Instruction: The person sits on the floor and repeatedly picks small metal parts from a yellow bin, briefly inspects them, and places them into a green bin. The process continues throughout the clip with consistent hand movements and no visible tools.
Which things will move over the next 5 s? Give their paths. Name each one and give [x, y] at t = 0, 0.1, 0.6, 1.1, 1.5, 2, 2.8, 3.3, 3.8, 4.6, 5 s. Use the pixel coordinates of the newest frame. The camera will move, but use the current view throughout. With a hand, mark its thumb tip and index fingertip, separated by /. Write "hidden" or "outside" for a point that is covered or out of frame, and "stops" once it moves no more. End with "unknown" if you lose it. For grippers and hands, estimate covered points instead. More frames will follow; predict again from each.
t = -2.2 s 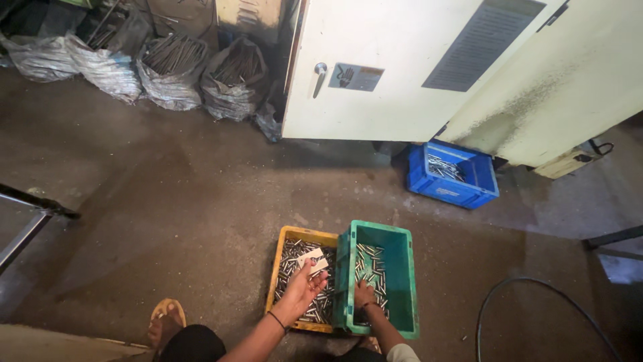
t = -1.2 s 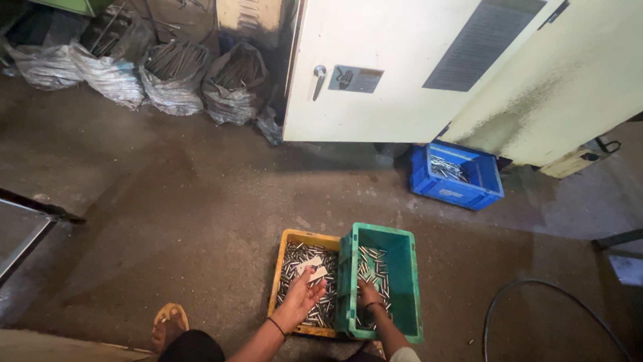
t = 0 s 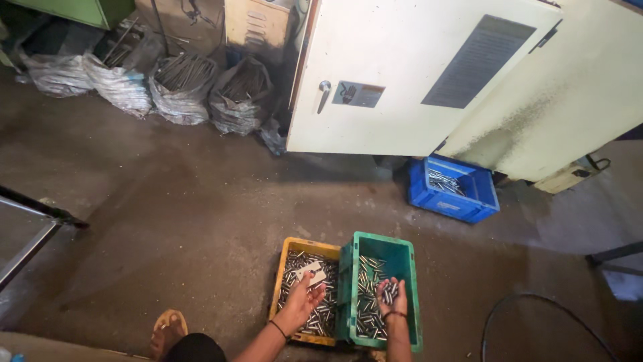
flat slotted metal gauge: [311, 274] [313, 271] [310, 254] [308, 259] [318, 275] [313, 265] [307, 262] [309, 264] [310, 263] [303, 264] [307, 267]
handful of small metal pins: [390, 292] [389, 289] [335, 259] [304, 281] [311, 294] [298, 280] [293, 278] [295, 279] [297, 279] [292, 282] [298, 283]
left hand: [309, 266]/[316, 270] [310, 265]/[317, 266] [306, 252]/[320, 250] [303, 259]/[312, 261] [306, 265]/[318, 272] [301, 251]/[307, 267] [293, 249]/[301, 264] [296, 251]/[303, 267] [296, 252]/[304, 268] [291, 251]/[298, 266] [299, 252]/[303, 269]
right hand: [405, 269]/[392, 268] [403, 261]/[390, 263] [355, 237]/[341, 242] [297, 270]/[298, 271] [344, 253]/[337, 250] [325, 261]/[320, 257] [317, 258]/[315, 254] [322, 260]/[319, 257] [338, 252]/[330, 255] [322, 264]/[317, 257] [320, 266]/[314, 268]

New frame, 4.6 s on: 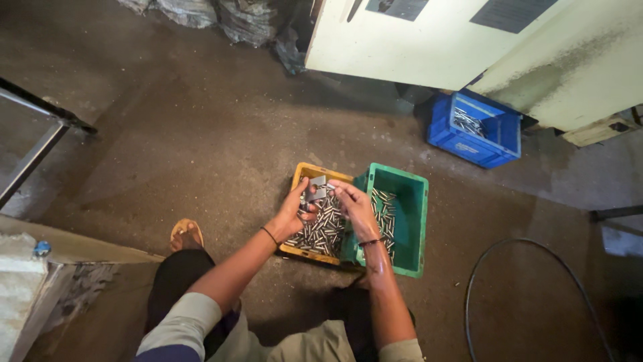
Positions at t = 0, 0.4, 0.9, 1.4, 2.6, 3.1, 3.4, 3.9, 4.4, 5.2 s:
flat slotted metal gauge: [318, 188] [322, 191] [313, 184] [306, 179] [331, 195] [332, 196] [331, 199] [331, 198] [323, 191] [314, 188]
handful of small metal pins: [305, 204] [311, 205] [306, 200] [304, 198] [317, 206] [316, 208] [316, 210] [318, 210] [313, 208] [307, 206]
left hand: [306, 174]/[312, 189] [314, 175]/[317, 192] [303, 168]/[309, 183] [295, 166]/[304, 177] [323, 179]/[323, 195] [325, 181]/[323, 197] [324, 182]/[324, 198] [322, 180]/[324, 198] [310, 175]/[316, 191] [297, 181]/[311, 190]
right hand: [337, 190]/[332, 182] [335, 191]/[328, 193] [336, 188]/[329, 194] [321, 200]/[319, 194] [341, 193]/[341, 192] [342, 196]/[343, 193] [338, 197]/[338, 195] [344, 194]/[340, 192] [355, 193]/[349, 191] [315, 218]/[319, 205]

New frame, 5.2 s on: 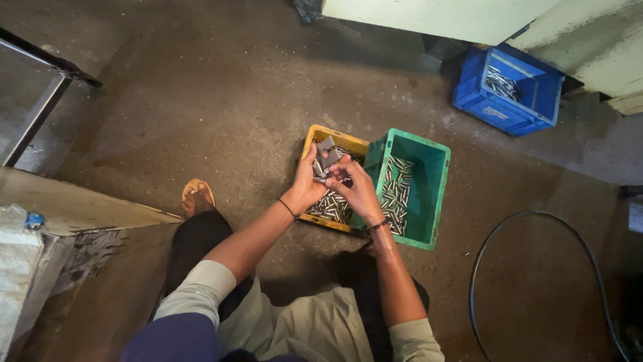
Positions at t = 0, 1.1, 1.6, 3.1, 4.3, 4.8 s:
flat slotted metal gauge: [328, 152] [336, 170] [331, 168] [329, 168] [332, 170] [325, 157]
handful of small metal pins: [320, 171] [324, 186] [321, 183] [322, 182] [323, 185] [318, 173]
left hand: [309, 144]/[323, 155] [331, 151]/[339, 167] [322, 143]/[342, 160] [321, 141]/[331, 160] [328, 146]/[341, 160] [312, 140]/[323, 154]
right hand: [328, 184]/[332, 171] [349, 169]/[350, 166] [352, 166]/[345, 170] [338, 176]/[337, 176] [351, 168]/[345, 164] [315, 183]/[318, 179]

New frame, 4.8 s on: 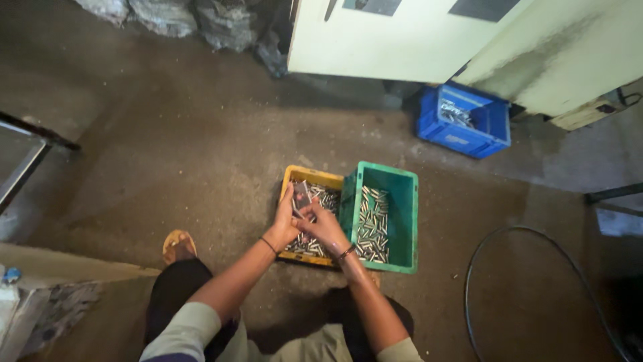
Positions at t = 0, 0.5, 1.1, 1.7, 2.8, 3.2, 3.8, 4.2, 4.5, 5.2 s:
left hand: [287, 180]/[300, 192] [295, 180]/[310, 192] [305, 179]/[312, 190] [288, 173]/[300, 188] [304, 179]/[312, 193] [301, 179]/[313, 191] [294, 176]/[306, 193] [299, 175]/[325, 186] [299, 177]/[323, 188] [296, 175]/[312, 185]
right hand: [294, 221]/[297, 217] [320, 192]/[315, 187] [315, 201]/[313, 195] [311, 199]/[313, 200] [314, 195]/[312, 197] [314, 196]/[309, 194] [322, 188]/[313, 195] [305, 208]/[309, 196] [305, 203]/[307, 200] [310, 204]/[307, 201]

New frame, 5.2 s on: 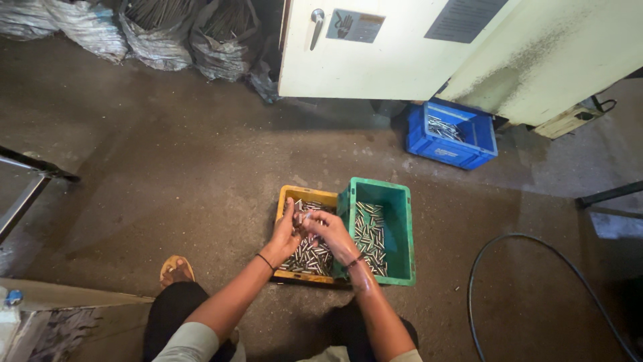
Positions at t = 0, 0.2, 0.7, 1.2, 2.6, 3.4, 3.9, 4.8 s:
right hand: [305, 222]/[302, 219] [308, 217]/[305, 213] [322, 204]/[312, 211] [287, 235]/[286, 230] [305, 217]/[303, 219] [317, 209]/[311, 220] [308, 213]/[307, 210] [308, 212]/[303, 210]

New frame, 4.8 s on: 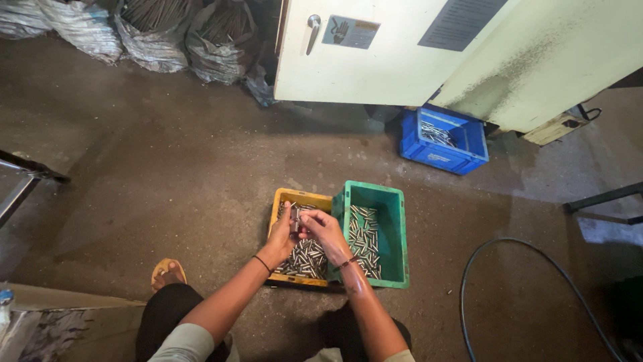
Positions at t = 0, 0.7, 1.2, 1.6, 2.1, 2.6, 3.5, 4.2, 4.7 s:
flat slotted metal gauge: [295, 219] [297, 223] [299, 220] [302, 224] [296, 216] [302, 228] [295, 223] [305, 236] [305, 237]
left hand: [288, 195]/[305, 207] [295, 196]/[306, 211] [292, 193]/[307, 208] [293, 198]/[316, 208] [288, 196]/[302, 206] [297, 200]/[303, 221] [284, 206]/[300, 219] [290, 222]/[302, 235] [290, 226]/[303, 234]
right hand: [303, 215]/[298, 213] [305, 221]/[301, 218] [306, 214]/[301, 215] [298, 227]/[300, 215] [314, 211]/[306, 202] [311, 227]/[307, 225] [321, 224]/[321, 215] [338, 216]/[347, 195] [341, 238]/[346, 224]

